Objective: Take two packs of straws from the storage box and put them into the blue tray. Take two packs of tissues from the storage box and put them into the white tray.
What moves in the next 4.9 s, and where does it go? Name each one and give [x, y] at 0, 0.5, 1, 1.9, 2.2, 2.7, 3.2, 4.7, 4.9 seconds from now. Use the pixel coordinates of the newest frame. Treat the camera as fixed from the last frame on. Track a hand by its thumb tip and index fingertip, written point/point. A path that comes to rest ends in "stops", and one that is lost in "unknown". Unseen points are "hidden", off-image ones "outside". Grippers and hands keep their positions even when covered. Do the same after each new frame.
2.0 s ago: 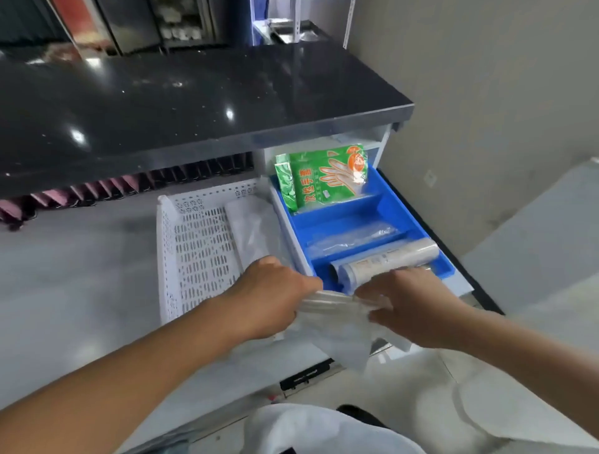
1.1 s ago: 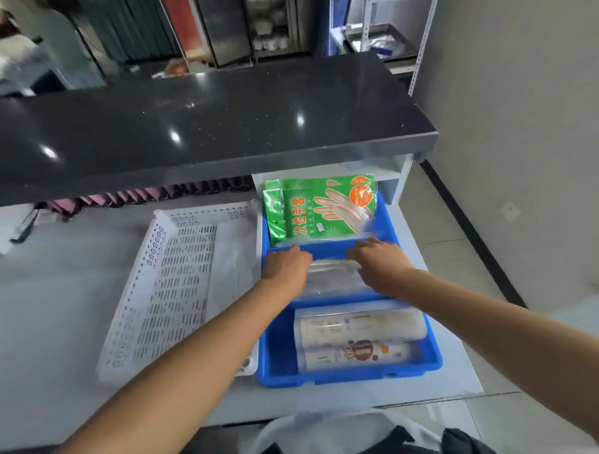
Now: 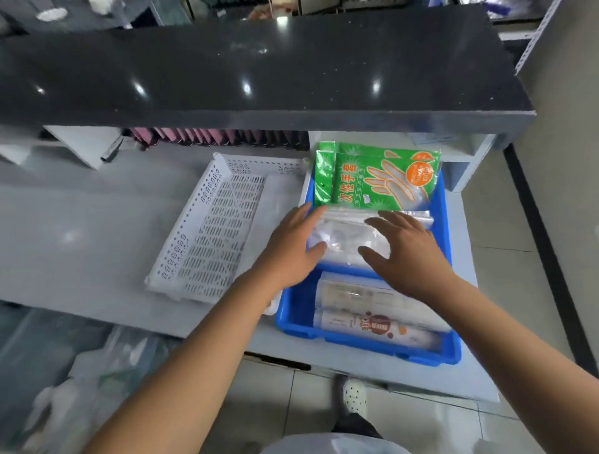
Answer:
white rubber-banded tissue pack: hidden [64, 419] [64, 419] [64, 419] [64, 419] [76, 415] [49, 417] outside outside
white rubber-banded tissue pack: hidden [98, 360] [98, 360] [98, 360] [98, 360] [98, 360] [98, 360] [52, 385] [11, 397]
left hand: [324, 240]/[324, 203] outside outside [44, 440]/[43, 435] [69, 420]/[55, 416] [62, 421]/[57, 423] [43, 418]/[45, 411] outside outside
right hand: [363, 249]/[369, 220] outside/[94, 410] outside [74, 389]/[99, 383] [84, 384]/[100, 378] [84, 384]/[99, 375] [81, 385]/[103, 376] [48, 388]/[57, 378] [2, 401]/[15, 383]

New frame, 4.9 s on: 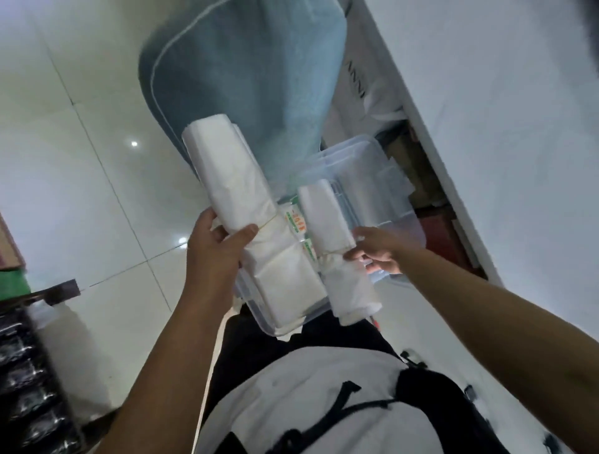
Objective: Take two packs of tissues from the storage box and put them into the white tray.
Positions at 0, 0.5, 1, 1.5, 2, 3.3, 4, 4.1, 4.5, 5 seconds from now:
white rubber-banded tissue pack: [256, 225] [382, 218] [485, 236] [511, 247] outside outside outside outside stops
white rubber-banded tissue pack: [337, 253] [538, 263] [551, 227] [545, 231] [537, 229] stops
left hand: [258, 227]/[237, 203] [383, 221]/[365, 178] [492, 241]/[469, 196] [524, 246]/[497, 208] outside outside outside outside outside outside
right hand: [347, 263]/[345, 242] [549, 287]/[538, 250] [565, 244]/[564, 215] [558, 254]/[577, 203] outside outside outside outside outside outside

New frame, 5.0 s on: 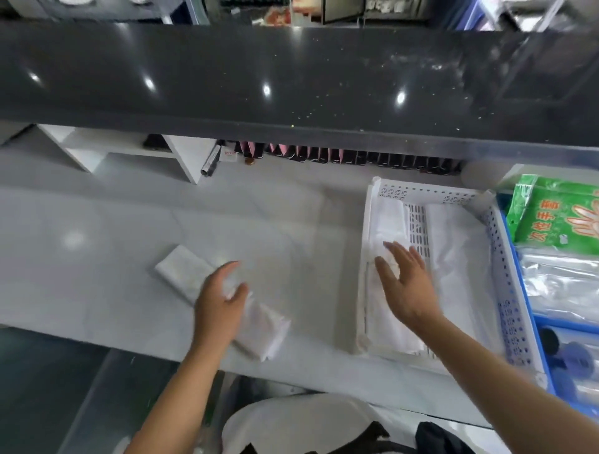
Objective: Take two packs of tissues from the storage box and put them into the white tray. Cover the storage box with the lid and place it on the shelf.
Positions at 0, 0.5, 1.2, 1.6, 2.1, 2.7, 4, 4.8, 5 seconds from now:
white rubber-banded tissue pack: [223, 301] [229, 298] [340, 274] [438, 321] [395, 264] [389, 266] hidden hidden hidden
clear plastic storage box: [154, 407] [154, 407] [154, 407] [154, 407] [154, 407] [154, 407] [154, 407] outside outside
left hand: [242, 287]/[236, 267] [218, 294]/[195, 277] [322, 285]/[334, 248] [373, 280]/[365, 249] [365, 298]/[368, 265] [360, 301]/[360, 270] outside outside outside
right hand: [378, 255]/[385, 242] [242, 324]/[260, 286] [347, 283]/[382, 218] [452, 330]/[467, 280] [411, 277]/[409, 236] [385, 311]/[389, 234] outside outside/[143, 437] [115, 440]/[131, 401]

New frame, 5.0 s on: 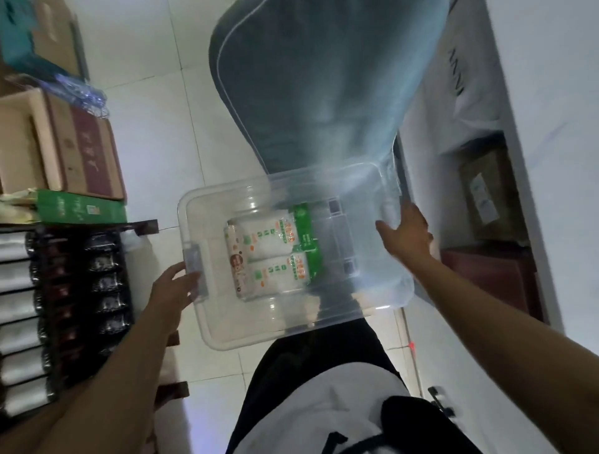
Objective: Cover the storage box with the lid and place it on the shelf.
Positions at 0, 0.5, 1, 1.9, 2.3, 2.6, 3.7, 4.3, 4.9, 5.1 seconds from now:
clear plastic storage box: [298, 255] [288, 265] [274, 353] outside outside outside outside outside outside outside
left hand: [197, 279]/[193, 266] [181, 273]/[181, 256] [197, 284]/[204, 276] outside outside outside outside outside outside outside
right hand: [375, 221]/[399, 205] [385, 237]/[386, 247] outside outside outside outside outside outside outside outside

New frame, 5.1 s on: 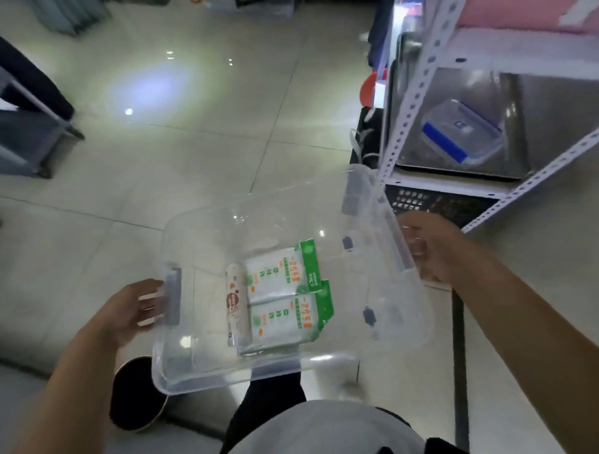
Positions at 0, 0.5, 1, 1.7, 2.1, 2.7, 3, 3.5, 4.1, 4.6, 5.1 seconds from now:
clear plastic storage box: [290, 283] [251, 115] [285, 25] [304, 45] [302, 94] [335, 125] [335, 131] [329, 115] stops
clear plastic box lid: hidden hidden hidden [397, 116] [397, 116] [397, 116] [397, 116] [397, 116] [377, 112] [373, 100] [378, 85]
left hand: [161, 292]/[168, 292] [160, 112]/[162, 116] [223, 2]/[223, 6] [297, 6]/[295, 10] [311, 54]/[313, 55] [344, 96]/[342, 97] [348, 99]/[346, 96] [368, 117]/[384, 110] [361, 101]/[367, 106] [359, 92]/[366, 89] [366, 55]/[371, 46]
right hand: [398, 223]/[396, 229] [323, 52]/[322, 65] outside/[349, 6] [325, 49]/[323, 44] [309, 100]/[308, 100] [342, 143]/[342, 152] [341, 140]/[352, 145] [340, 136]/[352, 139] [337, 140]/[350, 136] [339, 132]/[348, 144] [364, 106]/[373, 113]

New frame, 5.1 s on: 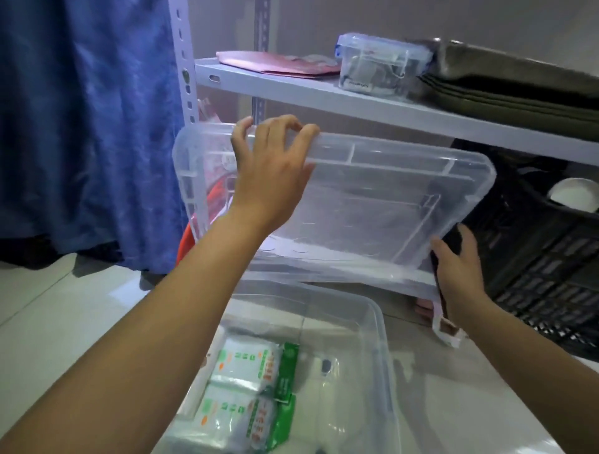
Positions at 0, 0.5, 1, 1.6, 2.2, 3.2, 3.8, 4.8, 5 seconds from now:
clear plastic box lid: [332, 201] [301, 307] [274, 358] [269, 359] [293, 378] [307, 389] [306, 387] [282, 383] [288, 380]
left hand: [305, 160]/[306, 131] [281, 222]/[283, 207] [276, 299]/[271, 276] [192, 285]/[171, 291] [214, 305]/[212, 300] [205, 327]/[195, 328] [196, 337]/[190, 325] [362, 361]/[360, 328] [367, 361]/[365, 328]
right hand: [431, 234]/[457, 220] [412, 315]/[423, 296] [381, 405]/[379, 368] [385, 412]/[370, 371] [412, 453]/[396, 393] [217, 374]/[228, 335] [218, 385]/[230, 345] [415, 408]/[449, 383] [414, 421]/[414, 418]

